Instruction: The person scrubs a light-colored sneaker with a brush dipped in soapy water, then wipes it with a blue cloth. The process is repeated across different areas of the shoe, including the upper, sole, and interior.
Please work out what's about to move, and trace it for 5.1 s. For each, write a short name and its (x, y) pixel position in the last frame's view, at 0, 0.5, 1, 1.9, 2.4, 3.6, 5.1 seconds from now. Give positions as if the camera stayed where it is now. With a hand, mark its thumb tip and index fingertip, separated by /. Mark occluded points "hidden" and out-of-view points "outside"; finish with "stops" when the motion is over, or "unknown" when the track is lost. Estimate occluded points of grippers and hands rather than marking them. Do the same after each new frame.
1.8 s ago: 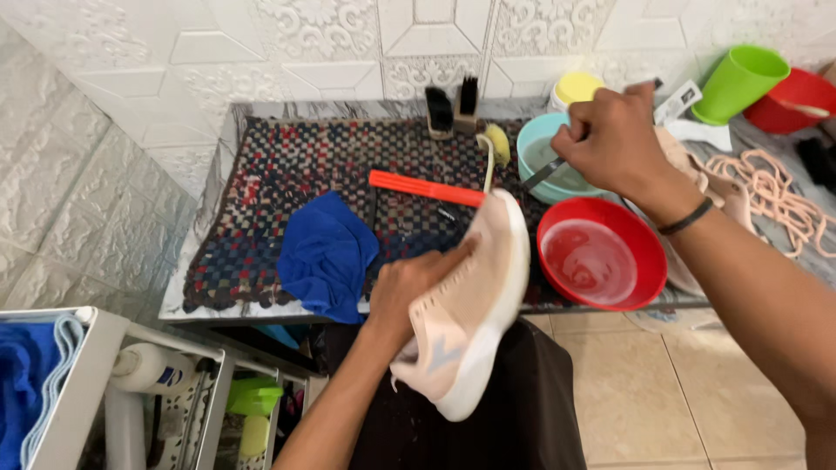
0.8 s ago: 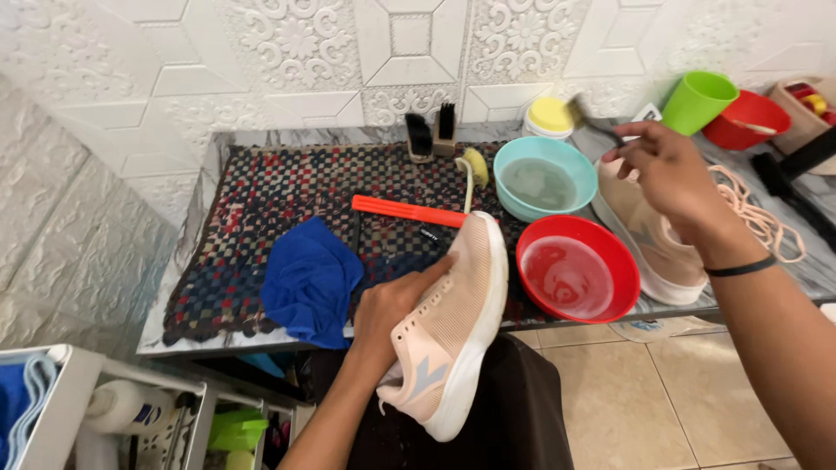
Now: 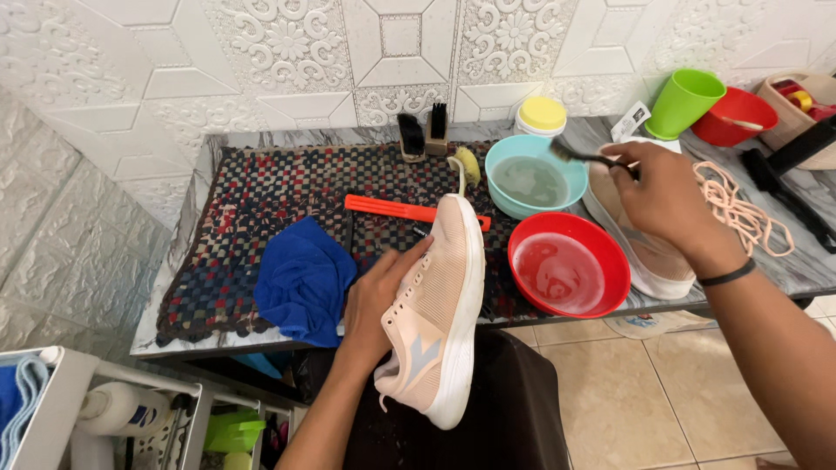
slim black-handled brush: (613, 162) (598, 181) (612, 244) (533, 155) (522, 156) (485, 191) (487, 201)
left hand: (420, 283)/(427, 237) (422, 285)/(427, 257) (429, 287)/(412, 289) (429, 295)/(444, 247) (426, 297)/(449, 251) (425, 296)/(448, 247) (433, 297)/(448, 247)
right hand: (614, 169)/(600, 152) (602, 191)/(586, 176) (621, 258)/(601, 240) (494, 164)/(523, 169) (491, 164)/(520, 178) (464, 212)/(488, 217) (469, 216)/(487, 231)

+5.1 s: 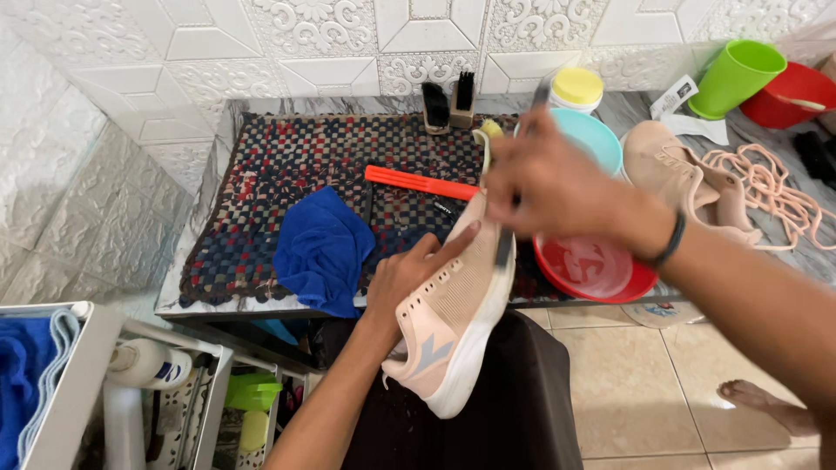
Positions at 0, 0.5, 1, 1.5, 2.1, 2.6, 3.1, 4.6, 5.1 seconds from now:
slim black-handled brush: (520, 176) (521, 187) (543, 156) (564, 156) (579, 144) (556, 177) (546, 187) (587, 150) (576, 121)
right hand: (499, 191)/(517, 208) (498, 205)/(522, 218) (514, 173)/(533, 188) (528, 166)/(552, 186) (539, 147)/(568, 171) (519, 189)/(544, 204) (517, 199)/(537, 220) (547, 153)/(576, 169) (523, 124)/(551, 135)

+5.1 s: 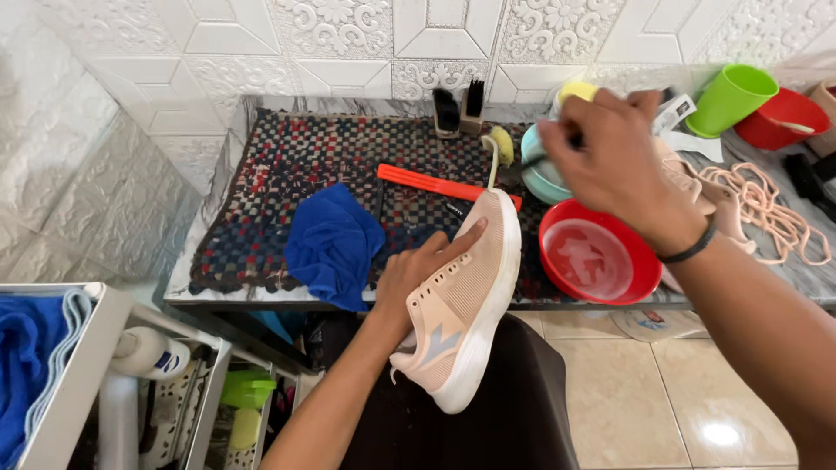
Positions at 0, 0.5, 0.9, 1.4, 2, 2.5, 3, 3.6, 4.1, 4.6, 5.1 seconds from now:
slim black-handled brush: (592, 131) (326, 238) (447, 108) (509, 238) (481, 87) (523, 115) (630, 174) (661, 273) (658, 275) (657, 267) (655, 280)
blue cloth: (333, 244) (326, 255) (388, 163) (484, 264) (478, 148) (364, 203) stops
left hand: (461, 270)/(482, 224) (435, 261)/(435, 239) (464, 274)/(480, 220) (459, 263)/(443, 261) (457, 270)/(480, 222) (458, 272)/(480, 220) (459, 271)/(480, 222) (458, 262)/(483, 218) (449, 251)/(470, 211) (450, 255)/(470, 209) (456, 257)/(472, 207)
right hand: (541, 132)/(567, 144) (326, 275)/(346, 248) (426, 127)/(426, 125) (479, 260)/(512, 223) (459, 110)/(487, 101) (539, 111)/(521, 114) (629, 180)/(619, 169) (653, 283)/(644, 267) (653, 282)/(645, 263) (653, 272)/(643, 254) (648, 284)/(643, 270)

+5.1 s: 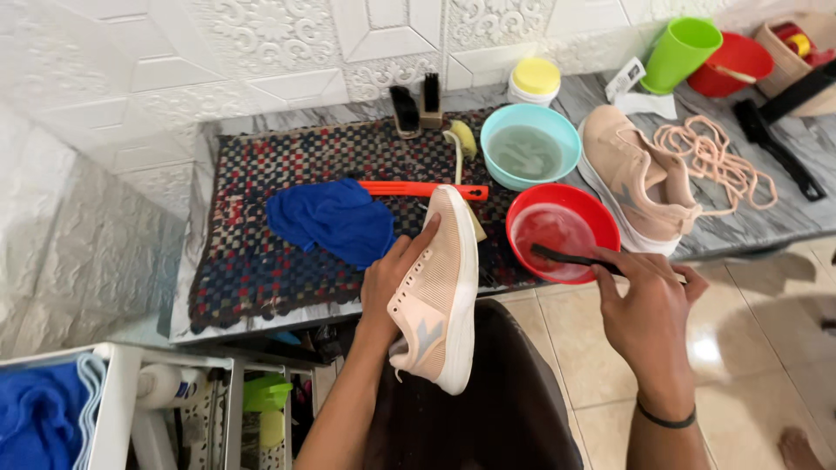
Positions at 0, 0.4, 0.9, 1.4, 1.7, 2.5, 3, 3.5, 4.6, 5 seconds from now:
slim black-handled brush: (604, 265) (606, 241) (504, 149) (478, 174) (474, 184) (474, 197) (492, 144) (480, 203) (504, 207) (518, 169)
right hand: (597, 269)/(593, 256) (614, 250)/(585, 238) (464, 165)/(493, 179) (441, 206)/(472, 203) (444, 211)/(472, 214) (441, 229)/(464, 223) (457, 171)/(484, 170) (450, 231)/(481, 230) (465, 218)/(500, 235) (477, 177)/(507, 192)

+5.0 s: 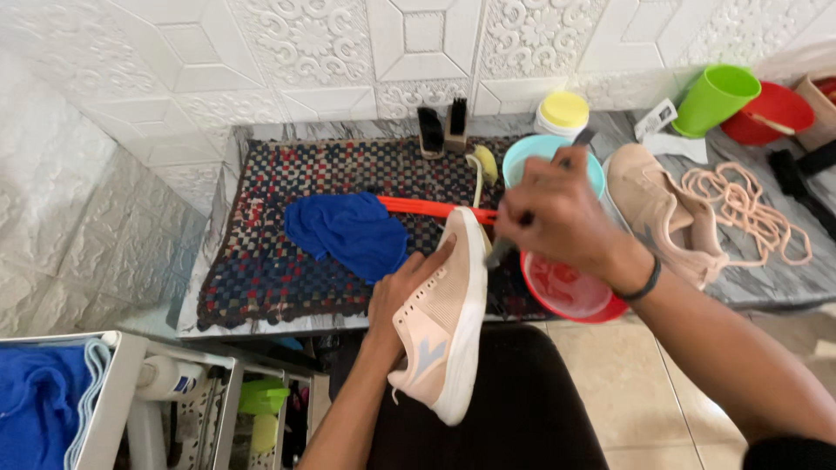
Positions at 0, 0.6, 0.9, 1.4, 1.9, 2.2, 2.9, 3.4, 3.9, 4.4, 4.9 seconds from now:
peach sneaker with white sole: (443, 319) (443, 319) (447, 317) (448, 315) (446, 315) (446, 312) (449, 296) stops
slim black-handled brush: (537, 201) (551, 192) (567, 183) (617, 170) (618, 190) (627, 261) (636, 249) (491, 216) (509, 181) (511, 209) (511, 232)
left hand: (437, 281)/(456, 237) (438, 282)/(454, 241) (438, 282)/(452, 241) (436, 284)/(448, 237) (440, 277)/(449, 237) (436, 281)/(447, 236) (436, 265)/(438, 221) stops
right hand: (494, 205)/(524, 223) (512, 181)/(538, 204) (528, 178)/(551, 197) (599, 179)/(590, 170) (606, 199)/(594, 184) (614, 271)/(598, 252) (609, 253)/(611, 250) (459, 230)/(485, 244) (471, 199)/(499, 213) (476, 220)/(502, 237) (477, 240)/(504, 261)

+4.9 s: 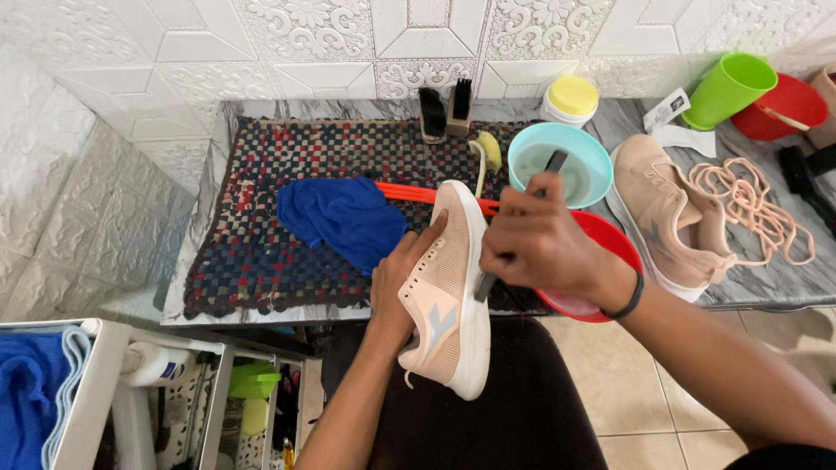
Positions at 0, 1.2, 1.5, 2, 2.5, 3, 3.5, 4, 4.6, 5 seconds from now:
slim black-handled brush: (519, 227) (503, 251) (513, 258) (540, 234) (538, 245) (513, 276) (516, 282) (552, 232) (547, 222) (543, 205)
left hand: (438, 256)/(442, 213) (434, 252)/(438, 214) (435, 254)/(441, 228) (443, 257)/(442, 239) (439, 254)/(441, 226) (438, 251)/(441, 218) (436, 255)/(442, 225) (442, 259)/(443, 220) (432, 256)/(437, 221) (442, 259)/(445, 217)
right hand: (482, 235)/(510, 258) (468, 269)/(488, 285) (475, 275)/(499, 293) (494, 242)/(521, 263) (495, 249)/(517, 274) (476, 285)/(499, 303) (485, 277)/(506, 301) (517, 224)/(531, 253) (508, 215)/(529, 248) (505, 204)/(526, 224)

